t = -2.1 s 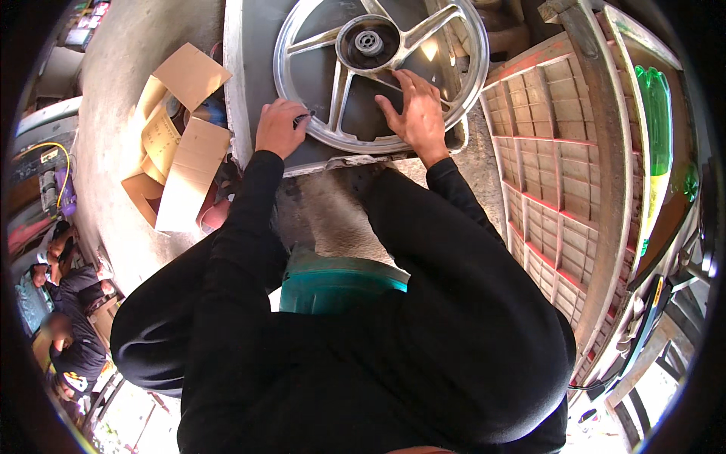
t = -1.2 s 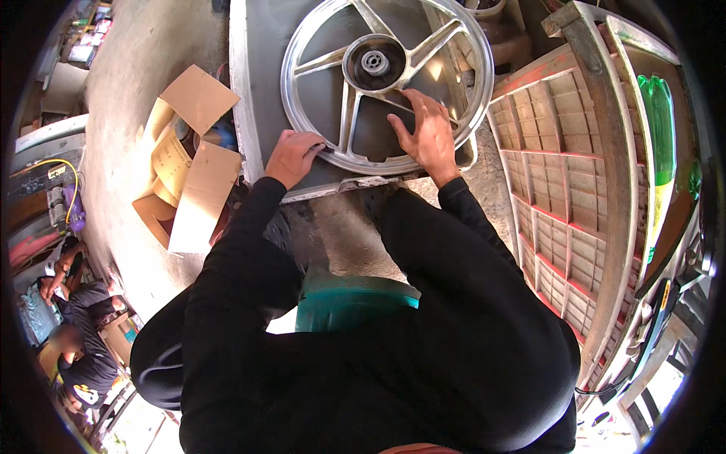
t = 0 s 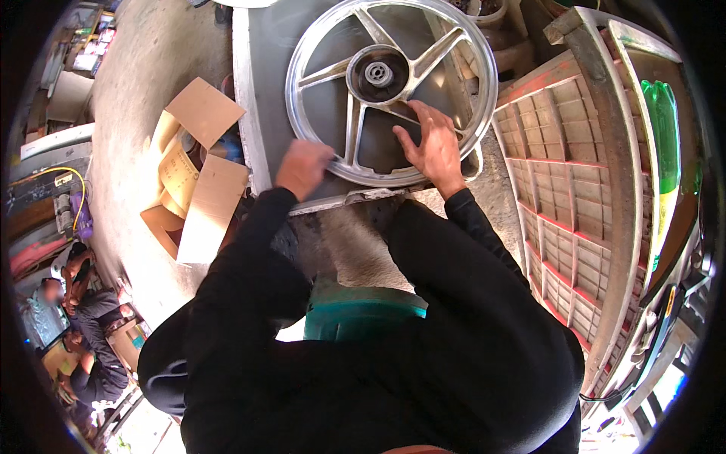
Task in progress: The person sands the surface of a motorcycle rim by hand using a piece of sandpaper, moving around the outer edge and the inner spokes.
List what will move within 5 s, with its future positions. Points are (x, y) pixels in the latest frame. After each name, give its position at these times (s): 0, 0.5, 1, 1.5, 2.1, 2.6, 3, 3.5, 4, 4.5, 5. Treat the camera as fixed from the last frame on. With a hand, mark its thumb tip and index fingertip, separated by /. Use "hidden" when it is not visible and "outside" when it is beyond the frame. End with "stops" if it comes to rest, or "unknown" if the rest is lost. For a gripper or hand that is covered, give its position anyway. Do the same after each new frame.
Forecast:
small dark piece of sandpaper: (329, 160) (344, 172) (319, 153) (311, 141) (336, 168) (325, 160) (319, 152) (313, 141) (316, 154) (318, 155) (343, 177)
left hand: (328, 161)/(331, 158) (346, 170)/(348, 168) (320, 155)/(322, 149) (313, 146)/(313, 141) (337, 169)/(341, 162) (328, 159)/(330, 153) (315, 157)/(324, 149) (313, 140)/(317, 134) (318, 157)/(318, 151) (320, 156)/(322, 150) (345, 171)/(343, 165)

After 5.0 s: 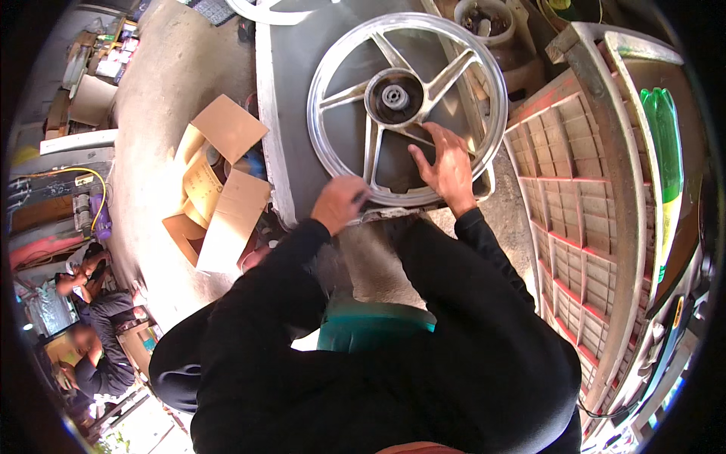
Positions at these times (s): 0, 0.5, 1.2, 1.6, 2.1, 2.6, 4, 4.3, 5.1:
small dark piece of sandpaper: (361, 196) (340, 181) hidden hidden (325, 157) (330, 167) (349, 172) (338, 171) (350, 185)
left hand: (363, 190)/(360, 185) (349, 181)/(347, 177) (301, 127)/(293, 112) (247, 148)/(244, 138) (331, 159)/(326, 154) (337, 167)/(334, 163) (354, 171)/(350, 168) (340, 173)/(341, 168) (347, 188)/(348, 182)
right hand: (415, 147)/(428, 125) (410, 148)/(423, 128) (404, 161)/(413, 124) (411, 169)/(424, 126) (409, 171)/(424, 129) (411, 168)/(426, 127) (414, 168)/(428, 128) (410, 170)/(425, 129) (419, 167)/(428, 136)

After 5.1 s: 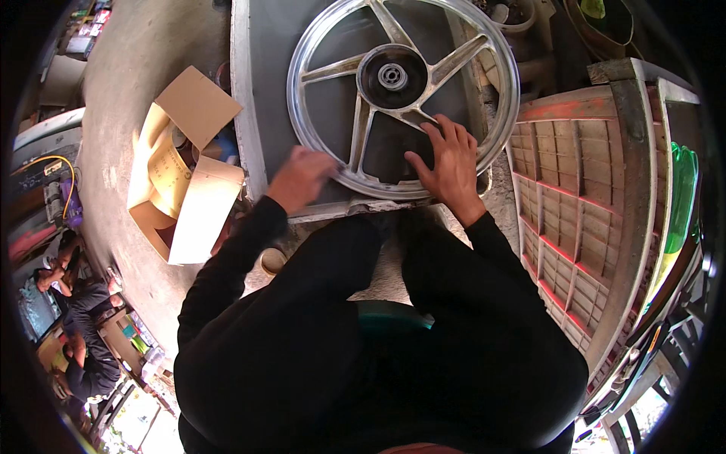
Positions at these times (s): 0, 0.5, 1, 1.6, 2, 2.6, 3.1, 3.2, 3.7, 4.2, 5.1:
small dark piece of sandpaper: (335, 170) (322, 157) (334, 174) (310, 136) (339, 177) (331, 173) (328, 165) (332, 172) (314, 147) (331, 174) (314, 155)
left hand: (331, 173)/(332, 166) (327, 159)/(327, 154) (328, 177)/(336, 170) (310, 142)/(315, 132) (346, 177)/(345, 171) (334, 166)/(333, 160) (335, 163)/(334, 157) (330, 162)/(330, 155) (317, 145)/(317, 141) (328, 172)/(335, 164) (319, 158)/(323, 149)

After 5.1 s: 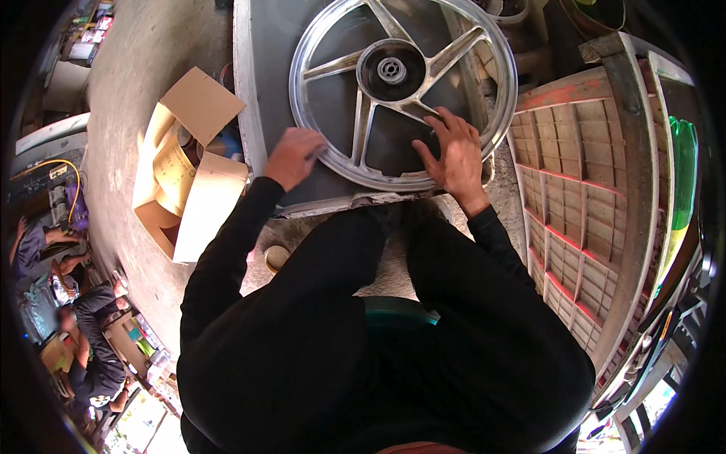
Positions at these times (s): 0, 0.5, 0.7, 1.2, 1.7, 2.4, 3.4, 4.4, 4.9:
small dark piece of sandpaper: (316, 151) (320, 157) (338, 174) (328, 169) (314, 146) (333, 170) (314, 153) (317, 150) (314, 144)
left hand: (322, 154)/(325, 145) (325, 157)/(328, 147) (341, 177)/(346, 168) (330, 169)/(339, 159) (315, 159)/(322, 149) (325, 171)/(333, 162) (308, 166)/(314, 155) (315, 167)/(324, 156) (312, 154)/(321, 144)

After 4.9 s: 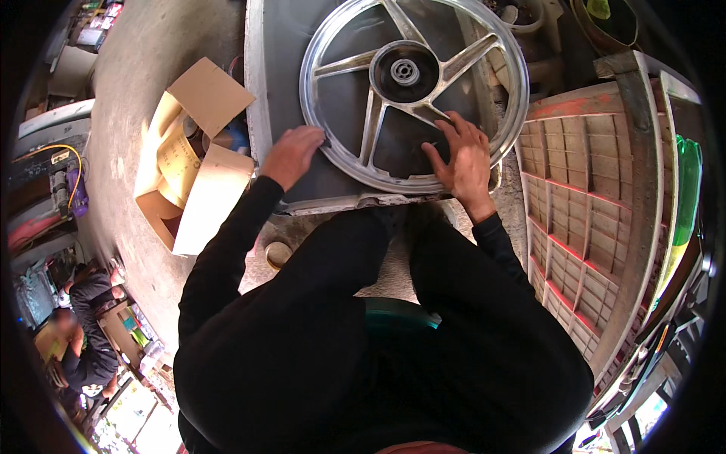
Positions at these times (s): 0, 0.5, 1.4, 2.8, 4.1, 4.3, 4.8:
small dark piece of sandpaper: (321, 142) (329, 153) (325, 156) (338, 162) (336, 156) (343, 170) (323, 142)
left hand: (319, 152)/(327, 143) (320, 158)/(333, 146) (324, 158)/(335, 143) (325, 162)/(343, 153) (320, 155)/(334, 143) (326, 164)/(342, 154) (314, 154)/(328, 142)

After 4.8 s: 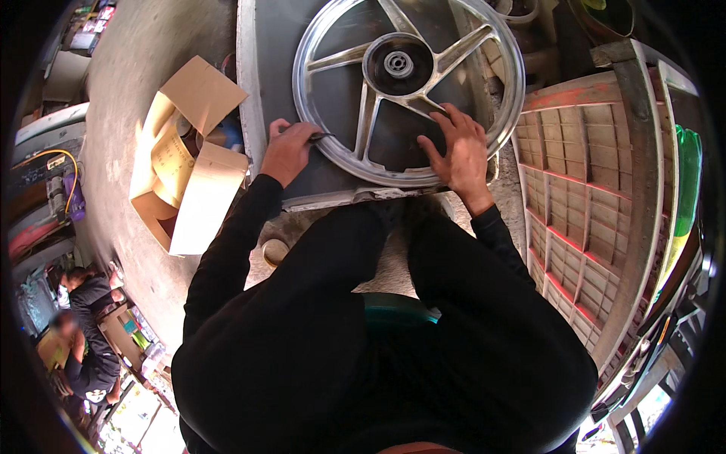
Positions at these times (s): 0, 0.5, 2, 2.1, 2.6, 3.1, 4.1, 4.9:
small dark piece of sandpaper: (318, 137) (344, 172) (327, 150) (343, 170) (323, 148) (326, 153) (321, 141) (341, 170)
left hand: (308, 150)/(323, 137) (333, 173)/(349, 163) (313, 151)/(327, 139) (328, 171)/(348, 162) (306, 153)/(326, 139) (307, 156)/(324, 141) (311, 155)/(326, 142) (329, 173)/(346, 162)

